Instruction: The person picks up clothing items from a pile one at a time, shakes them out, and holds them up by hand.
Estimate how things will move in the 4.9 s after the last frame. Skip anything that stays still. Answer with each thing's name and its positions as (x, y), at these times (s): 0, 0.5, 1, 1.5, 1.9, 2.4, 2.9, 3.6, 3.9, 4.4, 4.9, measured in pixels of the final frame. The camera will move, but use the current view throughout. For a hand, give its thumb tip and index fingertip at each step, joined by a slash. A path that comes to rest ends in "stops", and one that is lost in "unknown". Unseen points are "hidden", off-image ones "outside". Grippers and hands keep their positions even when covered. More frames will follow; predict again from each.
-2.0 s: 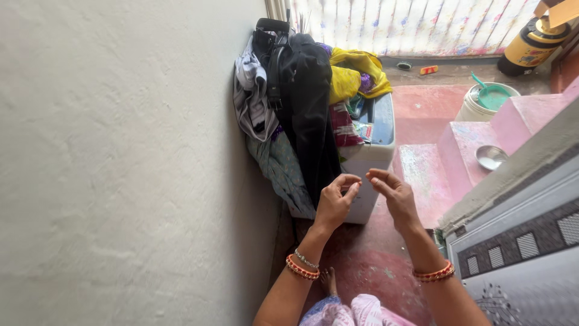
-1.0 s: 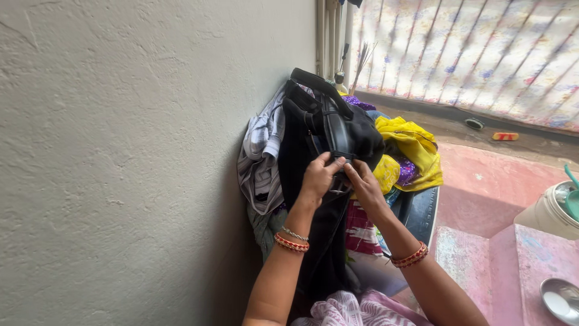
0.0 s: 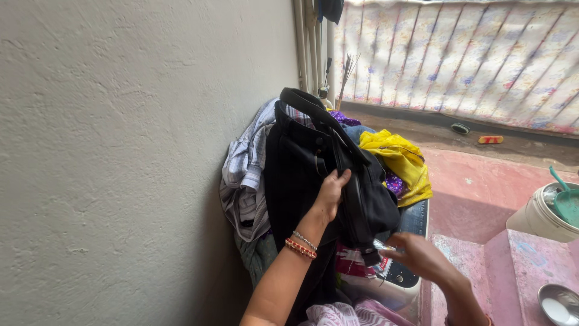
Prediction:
black jeans: (308, 186) (317, 213) (326, 218) (330, 213) (325, 221) (329, 220) (330, 218) (345, 188) (341, 212) (347, 207) (356, 210)
black leather belt: (330, 127) (313, 141) (309, 115) (312, 108) (318, 131) (323, 134) (342, 119) (325, 112) (338, 154) (438, 132) (351, 142)
left hand: (348, 171)/(350, 171) (304, 181)/(304, 178) (279, 170)/(280, 152) (310, 128)/(316, 125) (290, 129)/(304, 126) (322, 139)/(330, 143) (279, 122)/(312, 115) (302, 36)/(344, 59) (325, 115)/(337, 121) (308, 111)/(320, 111) (335, 140)/(347, 139)
right hand: (381, 246)/(390, 246) (325, 189)/(330, 169) (348, 173)/(358, 157) (352, 162)/(358, 150) (359, 186)/(350, 161) (331, 149)/(333, 127) (353, 130)/(357, 125) (333, 180)/(330, 160) (340, 170)/(334, 167) (443, 168)/(434, 155) (369, 147)/(370, 135)

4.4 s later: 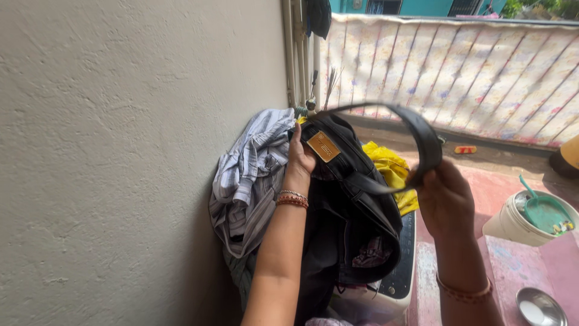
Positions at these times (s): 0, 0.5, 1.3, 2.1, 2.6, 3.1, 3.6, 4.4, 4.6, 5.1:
black jeans: (339, 217) (349, 223) (332, 221) (330, 221) (329, 216) (325, 207) (344, 214) (343, 219) (350, 220) (348, 218)
black leather belt: (423, 140) (340, 155) (342, 182) (352, 212) (422, 242) (340, 136) (332, 170) (342, 197) (340, 217) (342, 236)
left hand: (296, 123)/(308, 123) (324, 152)/(335, 150) (304, 119)/(313, 119) (301, 126)/(309, 125) (286, 140)/(295, 138) (346, 210)/(348, 200) (331, 181)/(344, 181) (318, 149)/(330, 148) (314, 153)/(324, 153) (308, 155)/(317, 156)
right hand: (432, 177)/(422, 164) (358, 158)/(358, 146) (367, 197)/(353, 207) (334, 180)/(322, 185) (423, 272)/(400, 259) (317, 74)/(309, 65) (374, 153)/(368, 147) (348, 226)/(352, 226) (351, 248)/(352, 245) (360, 282)/(345, 271)

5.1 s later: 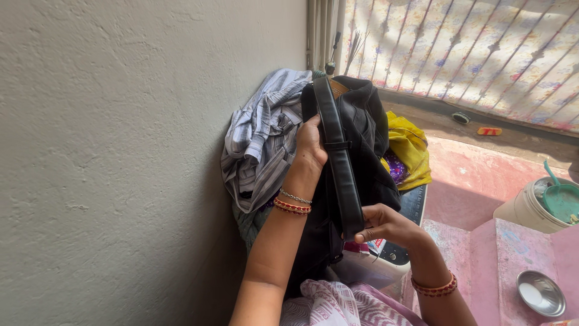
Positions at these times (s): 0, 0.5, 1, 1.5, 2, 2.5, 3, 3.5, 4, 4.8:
black jeans: (353, 177) (348, 175) (344, 182) (338, 175) (338, 176) (331, 177) (340, 164) (336, 176) (341, 184) (336, 191)
black leather belt: (346, 190) (354, 199) (368, 211) (357, 234) (405, 217) (347, 147) (316, 168) (346, 120) (343, 149) (343, 166)
left hand: (322, 111)/(331, 112) (324, 109)/(333, 109) (333, 106)/(341, 108) (320, 99)/(327, 101) (306, 111)/(315, 112) (302, 116)/(310, 122) (300, 112)/(316, 116) (340, 180)/(341, 181) (336, 119)/(349, 125) (330, 125)/(339, 125)
right hand: (357, 232)/(344, 223) (354, 193)/(351, 194) (352, 159)/(346, 165) (353, 159)/(341, 168) (407, 214)/(397, 216) (327, 86)/(336, 96) (317, 197)/(329, 174) (339, 143)/(343, 138) (352, 186)/(364, 177) (345, 197)/(357, 181)

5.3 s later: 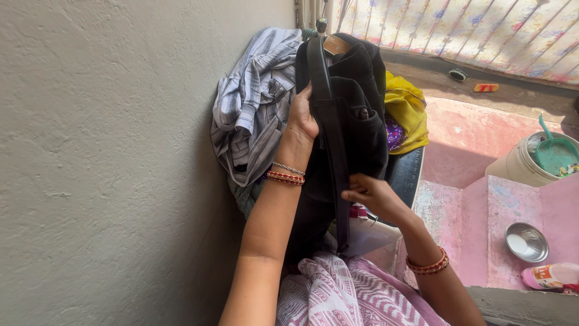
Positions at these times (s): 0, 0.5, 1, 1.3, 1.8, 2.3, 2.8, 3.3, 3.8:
black jeans: (337, 149) (340, 149) (346, 150) (345, 140) (352, 146) (352, 127) (350, 141) (347, 154) (351, 125)
black leather belt: (335, 149) (333, 172) (336, 173) (336, 159) (370, 210) (465, 256) (439, 291) outside outside
left hand: (312, 78)/(324, 78) (309, 82)/(321, 81) (312, 88)/(324, 89) (321, 87)/(334, 90) (331, 100)/(347, 107) (364, 150)/(367, 150) (353, 181)/(356, 177) (354, 188)/(356, 184) (379, 175)/(373, 155)
right hand: (340, 196)/(350, 189) (334, 216)/(339, 206) (339, 198)/(339, 194) (329, 167)/(331, 172) (367, 227)/(378, 233) (465, 272)/(458, 272) (429, 302)/(440, 302) (426, 295)/(429, 286) (391, 174)/(391, 164)

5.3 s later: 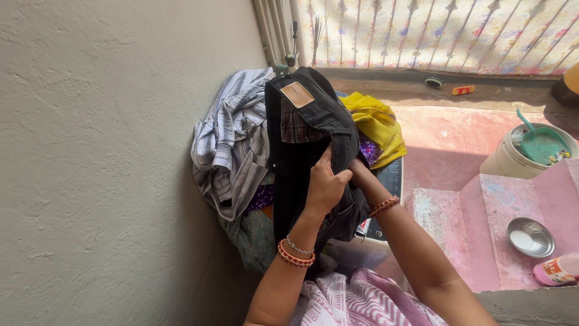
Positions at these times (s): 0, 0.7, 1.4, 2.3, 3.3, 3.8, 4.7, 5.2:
black jeans: (312, 163) (327, 178) (324, 192) (325, 182) (339, 183) (340, 180) stops
left hand: (346, 172)/(340, 142) (334, 146)/(328, 121) (319, 101)/(319, 106) (285, 164)/(268, 159) (357, 138)/(358, 134) (358, 134)/(354, 134) (359, 150)/(357, 139) (356, 149)/(354, 143)
right hand: (335, 160)/(333, 150) (349, 126)/(343, 110) (343, 186)/(354, 146) (354, 204)/(323, 189) (364, 160)/(362, 152) (361, 148)/(364, 141) (365, 143)/(362, 136) (364, 146)/(363, 142)

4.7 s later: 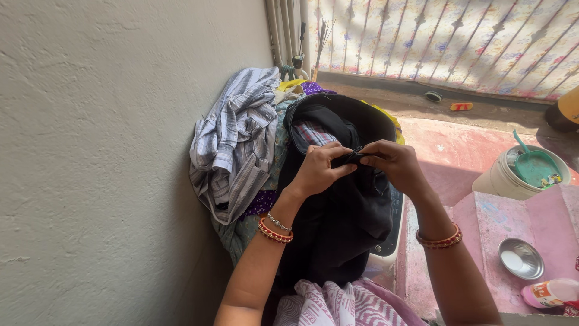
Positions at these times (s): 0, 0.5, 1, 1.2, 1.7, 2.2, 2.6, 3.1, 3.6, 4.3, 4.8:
black jeans: (339, 199) (338, 197) (337, 203) (335, 202) (339, 202) (338, 191) (349, 193) (459, 221) (507, 221) (511, 201) (532, 92)
left hand: (356, 168)/(355, 156) (353, 166)/(352, 160) (350, 170)/(344, 166) (348, 168)/(347, 163) (361, 181)/(359, 163) (296, 162)/(303, 122) (352, 134)/(348, 119) (435, 142)/(427, 135) outside (497, 198)/(476, 167) (531, 110)/(507, 77)
right hand: (363, 160)/(361, 153) (362, 164)/(361, 159) (355, 160)/(369, 148) (356, 162)/(360, 141) (362, 161)/(361, 153) (395, 173)/(403, 166) (421, 150)/(412, 138) outside/(560, 168) (540, 198)/outside (573, 170)/outside outside

